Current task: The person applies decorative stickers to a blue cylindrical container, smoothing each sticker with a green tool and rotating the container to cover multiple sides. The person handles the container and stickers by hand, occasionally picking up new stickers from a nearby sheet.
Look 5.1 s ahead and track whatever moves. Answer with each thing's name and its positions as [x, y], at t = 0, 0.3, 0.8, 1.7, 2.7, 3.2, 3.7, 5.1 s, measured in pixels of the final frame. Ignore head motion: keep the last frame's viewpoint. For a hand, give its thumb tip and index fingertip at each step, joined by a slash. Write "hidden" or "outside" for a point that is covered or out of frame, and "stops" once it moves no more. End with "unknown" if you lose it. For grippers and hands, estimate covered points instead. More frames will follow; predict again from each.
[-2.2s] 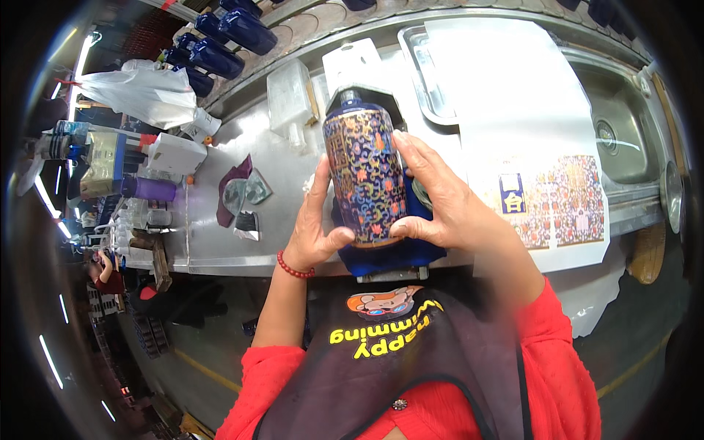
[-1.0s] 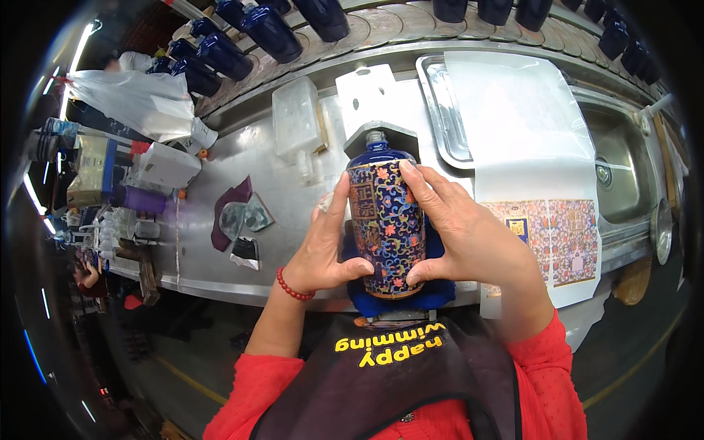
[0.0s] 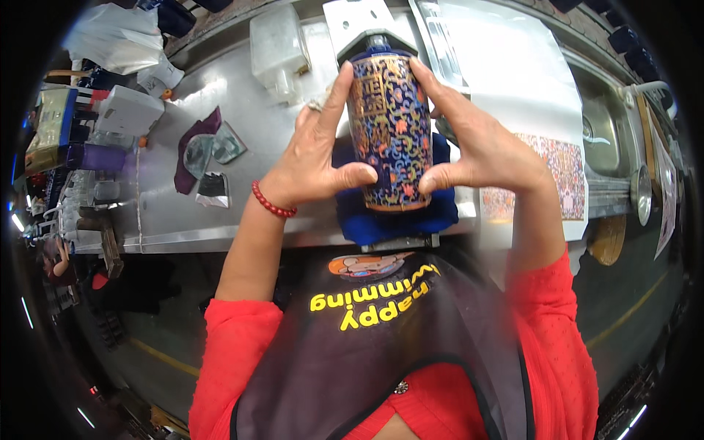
green plastic scraper: hidden hidden hidden hidden [487, 167] [422, 70] [401, 173] [452, 109]
left hand: [379, 186]/[344, 67] [381, 188]/[345, 66] [379, 185]/[343, 65] [380, 199]/[347, 77] [384, 217]/[331, 106] [393, 203]/[346, 134] [400, 207]/[342, 133] [396, 146]/[358, 71]
right hand: [421, 197]/[416, 63] [420, 199]/[413, 61] [421, 201]/[414, 60] [425, 200]/[415, 61] [483, 171]/[481, 143] [415, 115]/[406, 104] [401, 150]/[402, 140] [451, 114]/[451, 105]

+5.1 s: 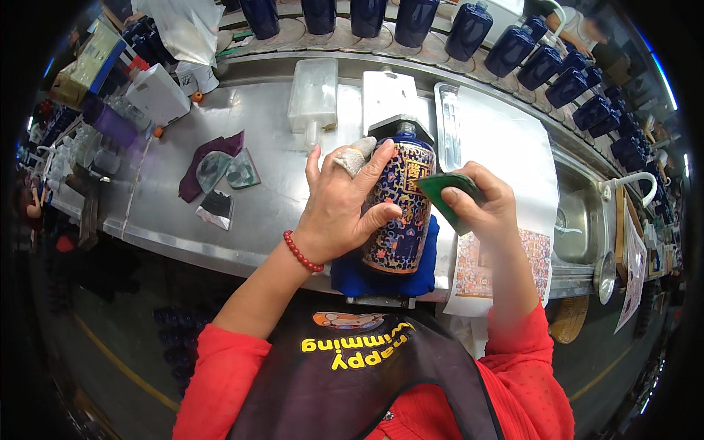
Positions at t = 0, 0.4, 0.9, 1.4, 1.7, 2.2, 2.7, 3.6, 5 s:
green plastic scraper: [449, 196] [450, 168] [419, 255] [464, 176] hidden hidden hidden hidden hidden
left hand: [401, 219]/[386, 148] [398, 212]/[380, 144] [380, 270]/[358, 194] [392, 275]/[380, 203] [392, 226]/[377, 159] [395, 205]/[382, 148] [397, 203]/[383, 146] [399, 205]/[388, 147] [378, 220]/[368, 167]
right hand: [448, 200]/[449, 193] [443, 173]/[444, 154] [420, 249]/[413, 227] [463, 187]/[462, 155] [451, 192]/[422, 154] [437, 189]/[409, 150] [429, 185]/[404, 149] [430, 188]/[404, 150] [436, 211]/[425, 173]

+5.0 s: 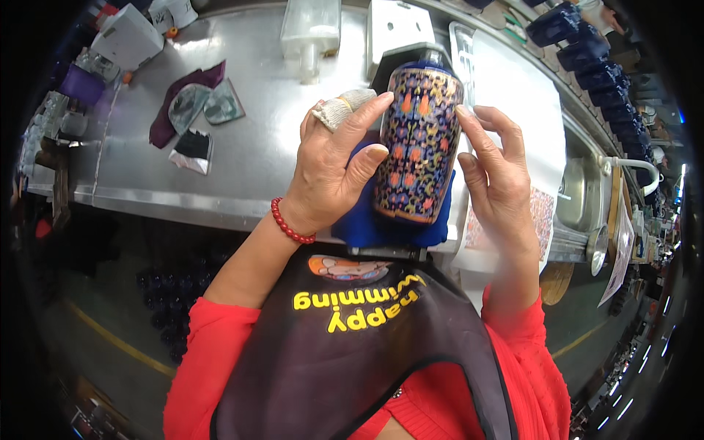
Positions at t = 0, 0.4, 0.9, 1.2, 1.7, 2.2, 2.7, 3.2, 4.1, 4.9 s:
green plastic scraper: hidden hidden hidden hidden [456, 201] [456, 201] [456, 201] [456, 201] [456, 201] [481, 194]
left hand: [398, 159]/[387, 95] [392, 194]/[378, 124] [406, 243]/[414, 200] [403, 241]/[410, 202] [380, 206]/[365, 148] [409, 210]/[375, 131] [392, 229]/[372, 146] [396, 256]/[386, 190] [391, 245]/[407, 210] [387, 244]/[401, 209]
right hand: [459, 155]/[454, 110] [423, 195]/[442, 135] [439, 182]/[441, 133] [441, 166]/[441, 116] [418, 203]/[461, 132] [419, 210]/[462, 133] [415, 220]/[462, 133] [414, 216]/[464, 135] [408, 221]/[463, 136] [478, 188]/[492, 177]

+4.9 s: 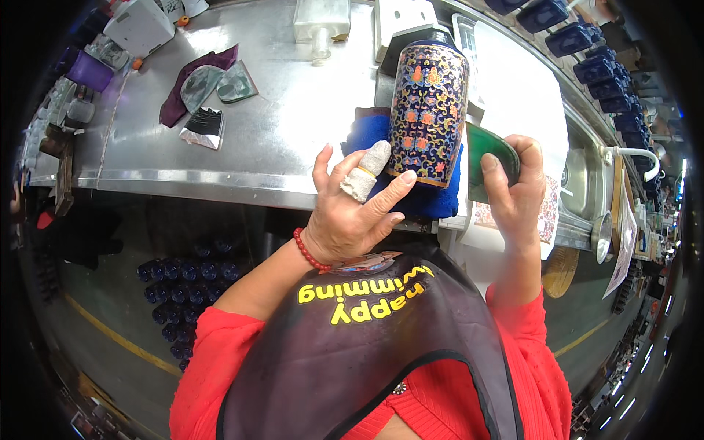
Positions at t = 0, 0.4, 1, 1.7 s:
green plastic scraper: [489, 158] [487, 155] [406, 114] hidden
left hand: [398, 217]/[412, 178] [398, 217]/[404, 177] [398, 221]/[409, 184] [433, 179]/[408, 91]
right hand: [485, 158]/[499, 147] [481, 160]/[491, 145] [414, 102]/[406, 85] [464, 140]/[440, 89]

